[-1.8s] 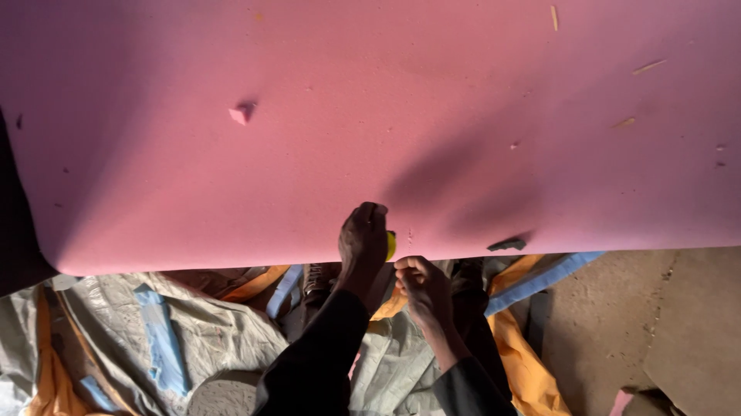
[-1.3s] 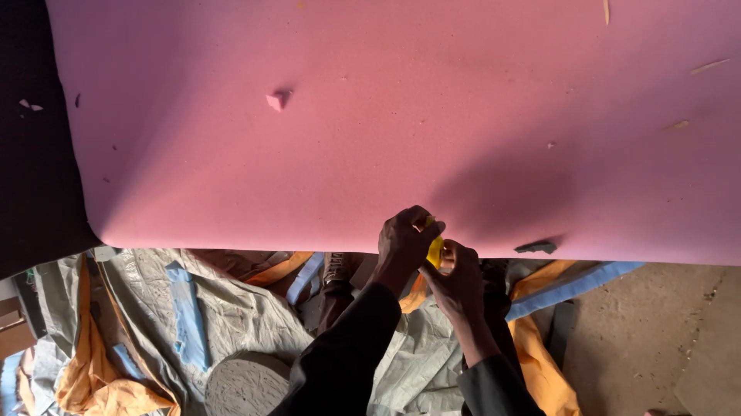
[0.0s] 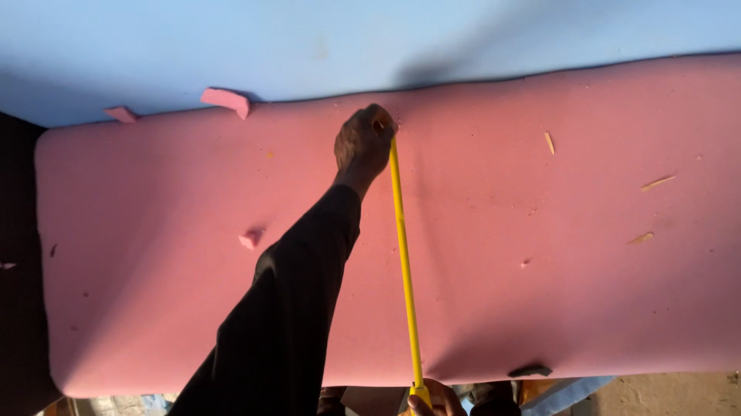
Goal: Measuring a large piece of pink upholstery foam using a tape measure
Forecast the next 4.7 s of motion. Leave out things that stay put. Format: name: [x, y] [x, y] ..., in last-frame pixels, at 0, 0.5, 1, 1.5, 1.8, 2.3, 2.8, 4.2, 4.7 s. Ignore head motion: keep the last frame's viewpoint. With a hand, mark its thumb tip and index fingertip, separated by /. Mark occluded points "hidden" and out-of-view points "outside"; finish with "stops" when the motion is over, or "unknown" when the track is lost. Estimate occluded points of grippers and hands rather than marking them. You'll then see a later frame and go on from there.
yellow tape measure: [406, 275] [399, 275] [402, 256] [400, 255] [400, 243] [401, 243] [400, 248] stops
left hand: [389, 126]/[390, 128] [382, 118]/[377, 124] [383, 94]/[386, 93] [383, 106]/[389, 104] [400, 153]/[392, 98] [400, 169]/[390, 91] [396, 186]/[388, 90] [402, 190]/[398, 157] [402, 246]/[397, 153]

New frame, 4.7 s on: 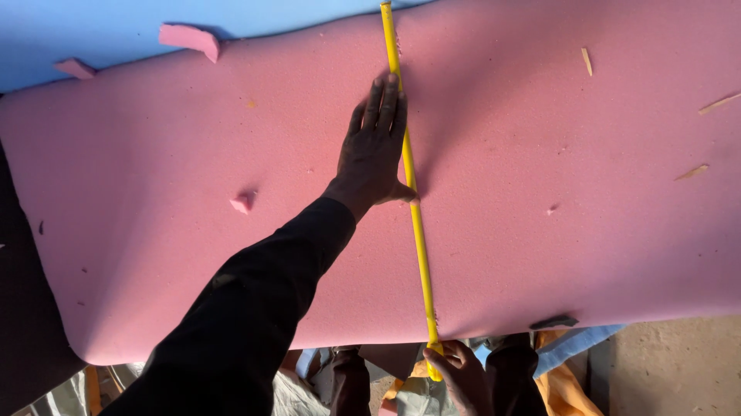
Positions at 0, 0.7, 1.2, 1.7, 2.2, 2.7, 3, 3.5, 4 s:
yellow tape measure: [415, 206] [414, 210] [415, 208] [418, 203] [414, 170] [413, 170] [412, 170] [413, 170] [416, 180]
left hand: [414, 202]/[403, 93] [412, 201]/[403, 135] [418, 238]/[405, 142] [423, 237]/[409, 140] [396, 88]/[392, 84] [390, 23]/[389, 20] [390, 26]/[388, 25] [387, 27]/[391, 22] [392, 48]/[389, 29]
right hand: [427, 350]/[431, 347] [430, 331]/[434, 346] [432, 334]/[436, 347] [430, 303]/[442, 299] [430, 294]/[434, 299] [428, 301]/[434, 298] [424, 303]/[436, 297] [430, 299]/[435, 297] [433, 296]/[436, 301]

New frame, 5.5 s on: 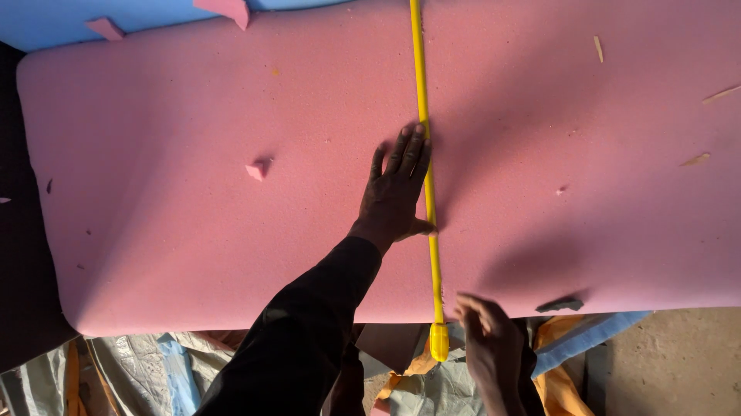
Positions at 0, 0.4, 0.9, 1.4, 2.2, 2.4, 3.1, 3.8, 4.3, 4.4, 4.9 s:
yellow tape measure: [430, 196] [431, 196] [431, 196] [431, 197] [432, 203] [433, 203] [432, 208] [428, 214] [427, 188] [429, 189] [431, 167]
left hand: [432, 236]/[428, 140] [435, 234]/[429, 141] [435, 233]/[428, 138] [434, 232]/[428, 139] [431, 243]/[428, 141] [429, 241]/[428, 141] [430, 244]/[427, 142] [428, 243]/[422, 142] [426, 244]/[425, 143] [425, 240]/[427, 145] [429, 183]/[433, 133]
right hand: [463, 304]/[459, 294] [446, 193]/[447, 186] [439, 178]/[441, 172] [437, 193]/[439, 189] [439, 197]/[441, 192] [439, 214]/[440, 209] [442, 198]/[442, 196] [442, 306]/[437, 305] [464, 243]/[461, 239] [460, 187]/[459, 180] [444, 102]/[443, 97]

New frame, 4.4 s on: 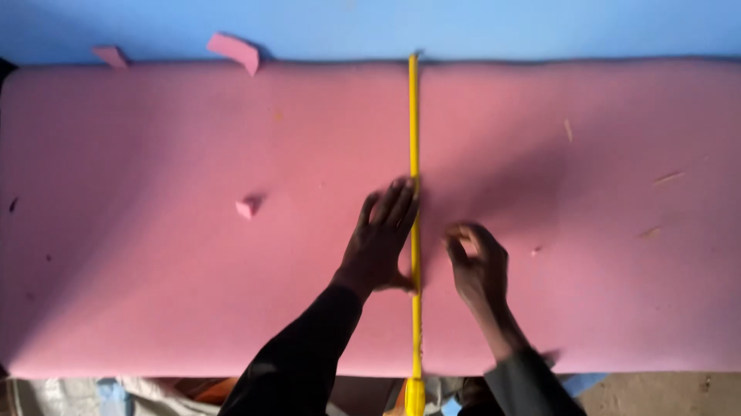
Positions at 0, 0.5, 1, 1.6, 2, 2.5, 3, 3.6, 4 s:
yellow tape measure: [416, 240] [418, 219] [420, 212] [418, 204] [419, 207] [415, 213] stops
left hand: [409, 289]/[417, 199] [416, 234]/[422, 188] [419, 231]/[419, 128] [418, 230]/[417, 128] [416, 234]/[416, 128] stops
right hand: [445, 241]/[445, 235] [434, 162]/[434, 157] [437, 128]/[435, 122] [426, 72]/[422, 66] [428, 93]/[424, 89] [425, 173]/[424, 169] [432, 87]/[420, 86] [429, 194]/[427, 188] [425, 110]/[424, 110]

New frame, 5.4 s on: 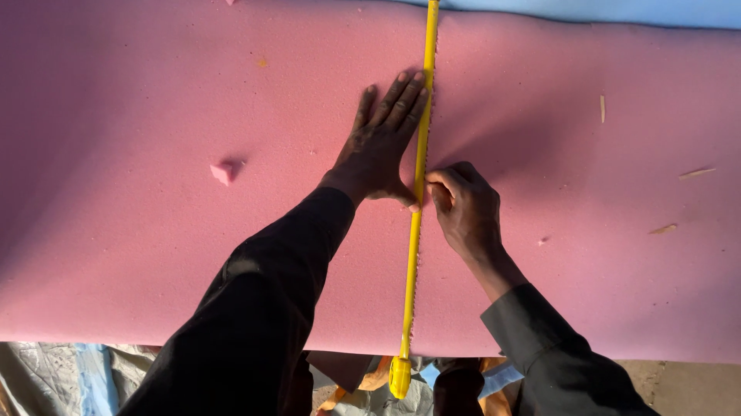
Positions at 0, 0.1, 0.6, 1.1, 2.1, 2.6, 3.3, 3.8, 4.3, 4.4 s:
yellow tape measure: [417, 208] [418, 209] [417, 211] [416, 215] [414, 222] [415, 222] [395, 346] [464, 389] outside outside
left hand: [418, 214]/[426, 91] [418, 214]/[426, 92] [419, 215]/[426, 92] [419, 214]/[427, 92] [422, 188]/[401, 157] [420, 181]/[409, 177] [408, 410]/[399, 401] outside outside outside
right hand: [436, 187]/[430, 183] [435, 185]/[431, 182] [430, 190]/[431, 192] [433, 199]/[431, 198] [432, 338]/[419, 332] [380, 356]/[407, 353] outside outside outside outside

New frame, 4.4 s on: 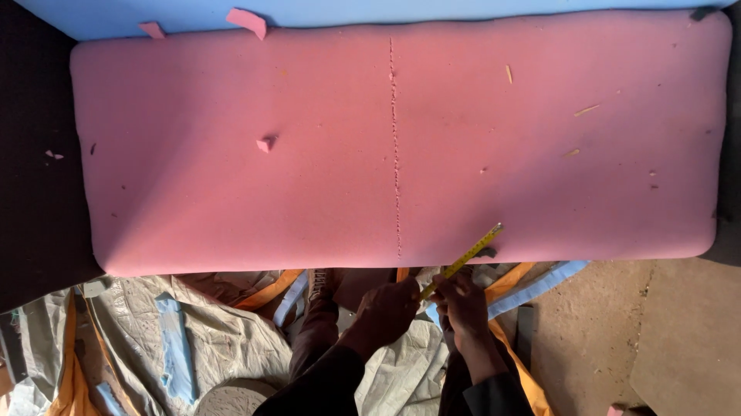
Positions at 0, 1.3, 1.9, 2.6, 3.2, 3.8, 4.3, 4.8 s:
yellow tape measure: [452, 269] [432, 232] [436, 232] [436, 232] [434, 239] stops
left hand: [420, 299]/[411, 296] [394, 232]/[394, 234] [391, 238]/[391, 234] [391, 233]/[391, 231] [392, 235]/[389, 234] [391, 235]/[390, 234] [393, 240]/[390, 237] [393, 240]/[391, 236]
right hand: [435, 277]/[439, 282] [488, 263]/[487, 254] [494, 256]/[504, 234] [497, 224]/[492, 218] [495, 239]/[492, 238] stops

